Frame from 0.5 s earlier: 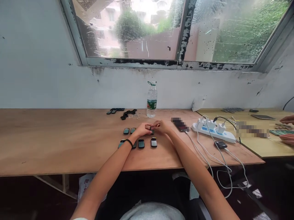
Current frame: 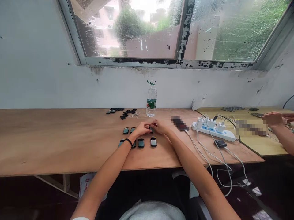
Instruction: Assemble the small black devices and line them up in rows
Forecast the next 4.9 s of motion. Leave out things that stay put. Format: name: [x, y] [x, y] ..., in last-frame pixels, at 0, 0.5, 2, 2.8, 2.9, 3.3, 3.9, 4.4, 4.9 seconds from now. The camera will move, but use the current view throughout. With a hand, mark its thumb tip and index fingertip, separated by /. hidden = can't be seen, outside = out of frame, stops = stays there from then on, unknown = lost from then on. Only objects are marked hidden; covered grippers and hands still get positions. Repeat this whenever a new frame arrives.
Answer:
small grey screen panel: [152, 130] hidden [153, 131] [153, 131] [153, 131] [152, 131] [152, 125] stops
left hand: [153, 133]/[154, 126] [152, 133]/[154, 125] [151, 131]/[153, 126] [148, 129]/[150, 123] [148, 129]/[149, 123] [148, 129]/[149, 123] [152, 127]/[152, 121] [152, 124]/[152, 120] [151, 124]/[151, 120]
right hand: [151, 126]/[151, 126] [150, 126]/[151, 126] [153, 127]/[151, 127] [157, 126]/[155, 126] [157, 127]/[155, 127] [153, 135]/[153, 132] [152, 124]/[154, 121] stops

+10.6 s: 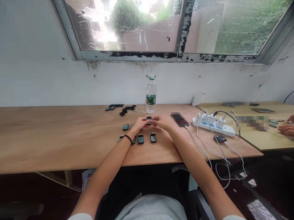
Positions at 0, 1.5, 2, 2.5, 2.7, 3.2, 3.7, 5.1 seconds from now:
small black device: [149, 120] [150, 120] [149, 121] [151, 125] stops
left hand: [153, 120]/[149, 122] [153, 123]/[151, 121] [149, 123]/[149, 123] [149, 128]/[149, 128] [149, 128]/[150, 128] [151, 128]/[150, 128] [147, 118]/[147, 120] [119, 147]/[119, 145]
right hand: [149, 121]/[151, 123] [149, 118]/[151, 122] [155, 125]/[153, 125] [153, 122]/[154, 122] [152, 123]/[153, 124] [152, 124]/[151, 125] [156, 124]/[150, 123] [121, 135]/[121, 137]

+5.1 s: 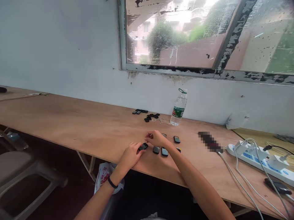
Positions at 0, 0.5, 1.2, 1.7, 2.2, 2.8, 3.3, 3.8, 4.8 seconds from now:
left hand: [144, 150]/[144, 149] [143, 149]/[143, 150] [146, 151]/[146, 148] [155, 154]/[155, 150] [155, 151]/[158, 150] [154, 151]/[156, 151] [156, 152]/[156, 150] [155, 151]/[155, 148] [163, 154]/[164, 153]
right hand: [147, 140]/[147, 141] [145, 139]/[149, 146] [156, 137]/[149, 139] [160, 142]/[154, 144] [161, 141]/[157, 141] [157, 145]/[158, 146] [156, 146]/[155, 148] unknown

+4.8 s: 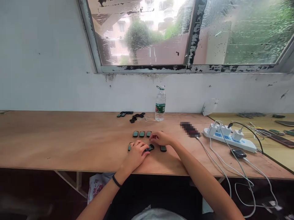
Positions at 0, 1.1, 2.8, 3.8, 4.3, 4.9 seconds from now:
left hand: [149, 152]/[150, 150] [148, 151]/[149, 151] [209, 170]/[207, 166] [165, 149]/[168, 149] [165, 148]/[168, 149] [171, 150]/[170, 148]
right hand: [153, 141]/[151, 142] [148, 142]/[156, 146] [163, 141]/[160, 142] [165, 142]/[165, 141] [164, 138]/[168, 144] [166, 144]/[163, 144]

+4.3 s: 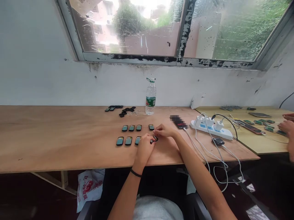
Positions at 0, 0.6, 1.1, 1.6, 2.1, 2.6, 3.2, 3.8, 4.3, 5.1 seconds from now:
small black device: [138, 141] [138, 141] [138, 141] [138, 141] [146, 141] stops
small black device: [129, 141] [129, 141] [129, 141] [130, 141] [140, 141] stops
small black device: [120, 141] [120, 141] [122, 140] [123, 142] [134, 142] [131, 141] stops
small black device: [124, 128] [124, 128] [124, 128] [124, 128] [124, 128] [124, 128] [129, 127] [134, 128] stops
small black device: [131, 128] [131, 128] [131, 128] [131, 128] [131, 128] [131, 128] [134, 127] [141, 129] stops
small black device: [139, 128] [139, 128] [139, 128] [139, 128] [139, 128] [139, 128] [139, 128] [146, 128] [144, 126] [146, 128]
left hand: [154, 141]/[157, 141] [159, 143]/[159, 140] [130, 135]/[131, 132] [125, 144]/[130, 139] [137, 145]/[140, 139] [134, 143]/[134, 133] [138, 132]/[135, 128] [134, 133]/[136, 127] [137, 132]/[141, 124] [137, 132]/[140, 126]
right hand: [153, 132]/[157, 137] [154, 137]/[152, 137] [153, 133]/[153, 134] [153, 141]/[151, 137] [151, 140]/[149, 138] [153, 130]/[151, 130] [152, 131]/[148, 129] [154, 131]/[149, 129] [149, 131]/[144, 130] [155, 129]/[151, 129]

